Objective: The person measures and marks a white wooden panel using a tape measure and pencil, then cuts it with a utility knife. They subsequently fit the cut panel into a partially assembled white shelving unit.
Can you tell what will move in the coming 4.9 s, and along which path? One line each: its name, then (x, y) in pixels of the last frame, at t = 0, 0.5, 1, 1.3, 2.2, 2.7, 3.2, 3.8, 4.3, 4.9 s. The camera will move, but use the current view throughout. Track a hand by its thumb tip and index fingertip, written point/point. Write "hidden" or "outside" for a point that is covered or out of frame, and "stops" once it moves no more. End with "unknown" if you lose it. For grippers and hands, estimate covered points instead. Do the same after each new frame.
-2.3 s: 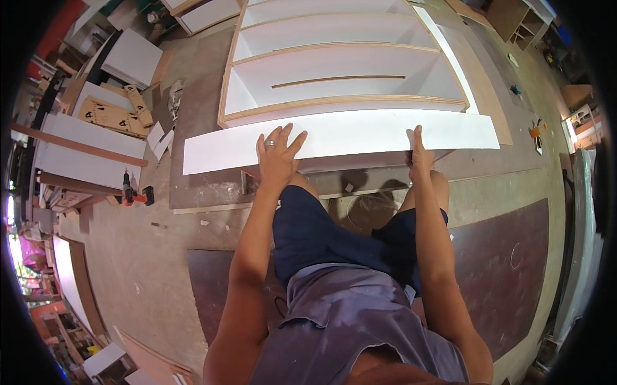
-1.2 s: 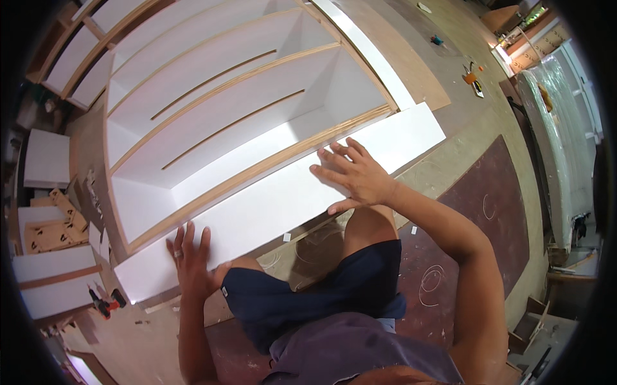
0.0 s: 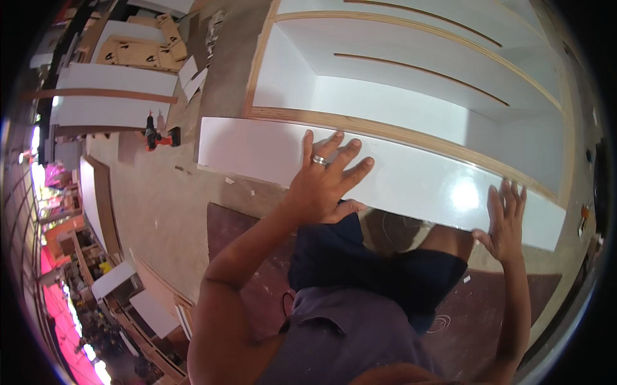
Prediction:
long white laminate panel: (405, 177) (419, 181) (421, 183) (416, 181) (406, 173) (405, 166) (403, 154) (405, 162) (429, 166) (452, 175)
left hand: (362, 207)/(367, 165) (404, 213)/(420, 192) (400, 213)/(418, 190) (401, 214)/(420, 189) (411, 207)/(426, 182) (325, 181)/(323, 138) (266, 155)/(269, 119) (283, 160)/(269, 123) (297, 162)/(274, 113) (391, 193)/(390, 146)
right hand: (472, 232)/(495, 187) (430, 236)/(442, 194) (423, 220)/(435, 181) (425, 218)/(436, 179) (431, 209)/(442, 171) (426, 206)/(444, 163) unknown

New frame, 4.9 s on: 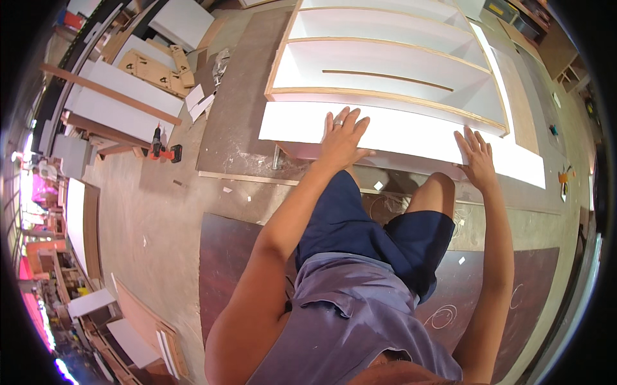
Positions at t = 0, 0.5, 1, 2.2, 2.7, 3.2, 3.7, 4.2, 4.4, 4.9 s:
long white laminate panel: (415, 135) (407, 132) (402, 132) (411, 140) (402, 138) (430, 147) (430, 145) (430, 139) (421, 138) (420, 135)
left hand: (371, 155)/(364, 118) (295, 146)/(276, 116) (298, 148)/(278, 117) (287, 158)/(277, 122) (289, 157)/(277, 121) (273, 162)/(267, 125) (274, 157)/(269, 119) (276, 152)/(268, 119) (261, 152)/(253, 122) (300, 148)/(294, 114)
right hand: (458, 165)/(458, 133) (462, 169)/(459, 133) (476, 167)/(462, 134) (472, 173)/(464, 138) (459, 173)/(467, 139) (457, 175)/(456, 135) (456, 176)/(455, 134) (454, 168)/(455, 132) (443, 158)/(443, 130) (431, 159)/(432, 125)

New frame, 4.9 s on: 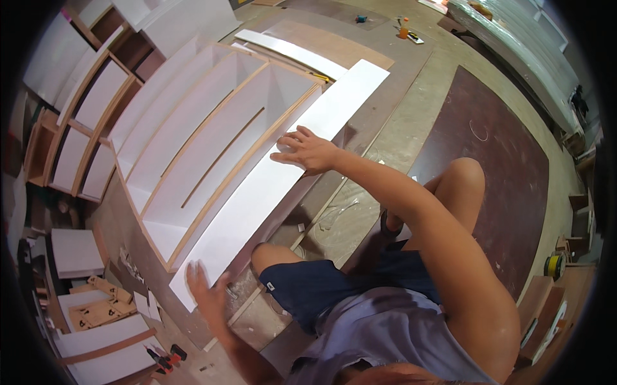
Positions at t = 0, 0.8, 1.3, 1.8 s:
long white laminate panel: (275, 173) (295, 146) (312, 129) (310, 132)
left hand: (225, 277)/(196, 263) (292, 211)/(258, 184) unknown
right hand: (302, 174)/(274, 156) (298, 188)/(272, 156) (333, 168)/(314, 146) (334, 170)/(311, 146)

